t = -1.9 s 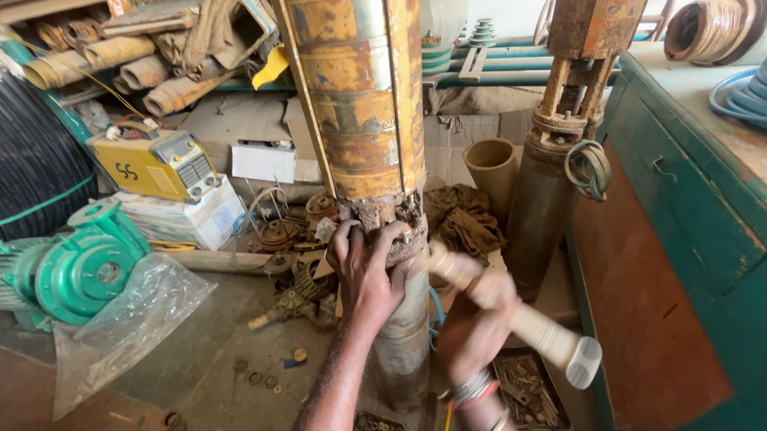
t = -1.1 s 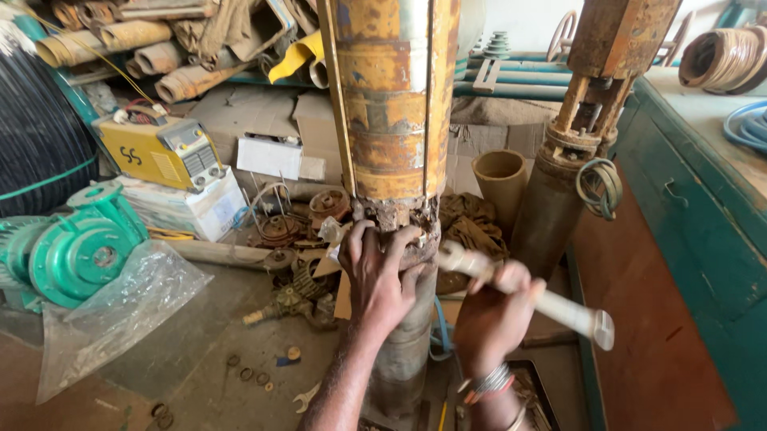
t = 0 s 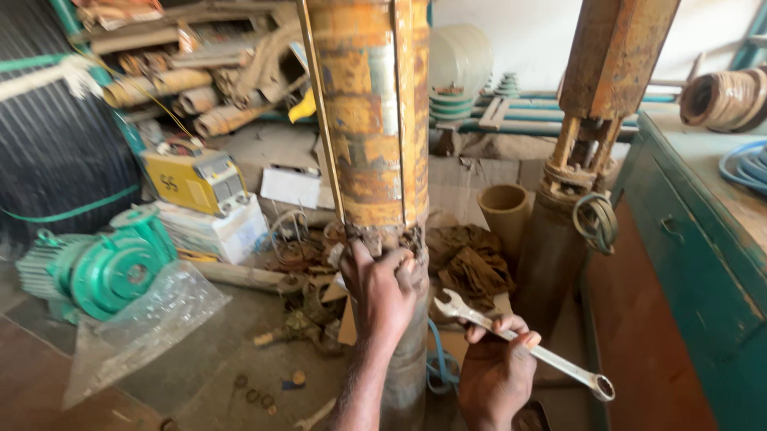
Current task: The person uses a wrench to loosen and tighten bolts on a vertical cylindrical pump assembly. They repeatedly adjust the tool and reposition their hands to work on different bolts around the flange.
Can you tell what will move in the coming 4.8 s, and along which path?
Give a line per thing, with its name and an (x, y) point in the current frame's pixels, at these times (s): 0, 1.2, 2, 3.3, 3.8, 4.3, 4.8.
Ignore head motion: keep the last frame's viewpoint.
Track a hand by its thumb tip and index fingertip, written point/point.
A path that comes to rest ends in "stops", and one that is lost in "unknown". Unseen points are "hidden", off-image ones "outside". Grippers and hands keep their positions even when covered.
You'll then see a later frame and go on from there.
silver combination wrench: (525, 344) (497, 278) (476, 309) (451, 241) (395, 332) (473, 253) (473, 311)
left hand: (405, 269)/(403, 258) (422, 286)/(406, 251) (407, 281)/(402, 248) (414, 284)/(399, 254) stops
right hand: (540, 340)/(499, 328) (515, 265)/(485, 273) (474, 277)/(449, 281) (459, 228)/(443, 241) (374, 337)/(389, 328) (503, 237)/(474, 250) (473, 296)/(450, 303)

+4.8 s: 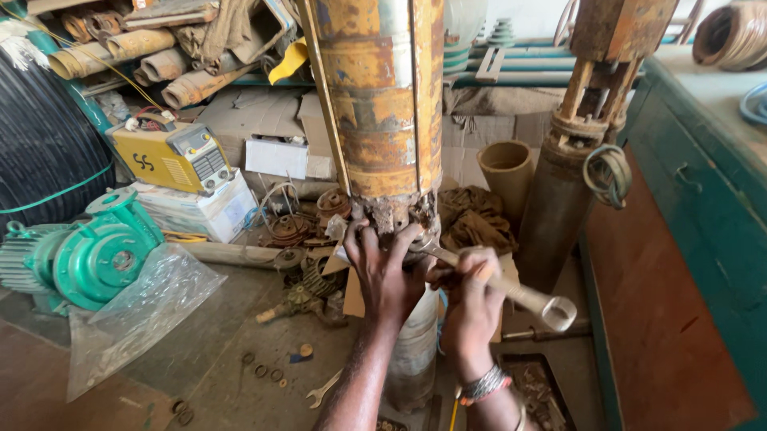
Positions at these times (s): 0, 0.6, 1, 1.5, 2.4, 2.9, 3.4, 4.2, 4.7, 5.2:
silver combination wrench: (494, 280) (481, 223) (455, 314) (482, 218) (461, 309) (490, 219) (490, 237) (494, 270) (448, 320) (483, 227)
right hand: (495, 265)/(468, 273) (507, 204)/(477, 220) (435, 314)/(429, 312) (501, 198)/(479, 213) (438, 296)/(439, 289) (506, 205)/(483, 218) (501, 228)/(476, 233) (581, 277)/(536, 310) (483, 329)/(470, 343) (563, 190)/(527, 213)

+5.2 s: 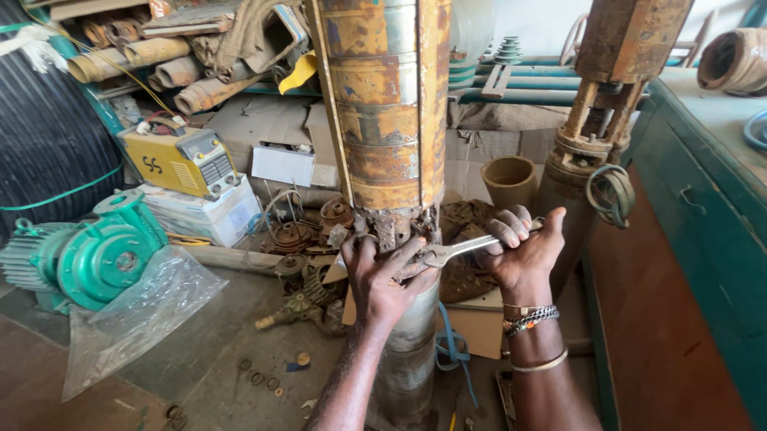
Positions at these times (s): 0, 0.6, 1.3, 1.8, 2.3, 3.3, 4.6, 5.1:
silver combination wrench: (484, 241) (481, 239) (418, 323) (493, 242) (462, 231) (519, 317) (487, 238) (428, 344)
right hand: (566, 206)/(529, 229) (558, 211)/(522, 233) (439, 375)/(427, 375) (563, 212)/(542, 243) (508, 190)/(500, 214) (627, 343)/(578, 369) (548, 205)/(534, 240) (458, 395)/(449, 395)

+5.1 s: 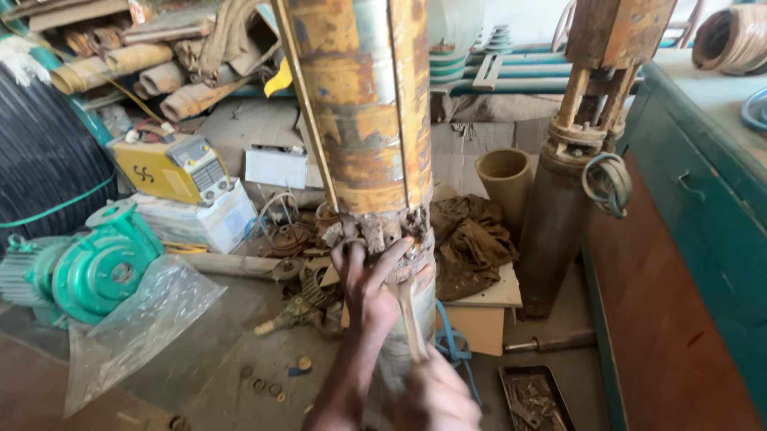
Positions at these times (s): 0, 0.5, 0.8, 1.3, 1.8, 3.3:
silver combination wrench: (418, 353) (480, 239) (484, 237) (487, 289) (494, 327) (510, 289)
right hand: (450, 408)/(443, 405) (544, 204)/(529, 231) (544, 203)/(529, 228) (557, 285)/(522, 307) (552, 318)/(534, 355) (609, 270)/(576, 313)

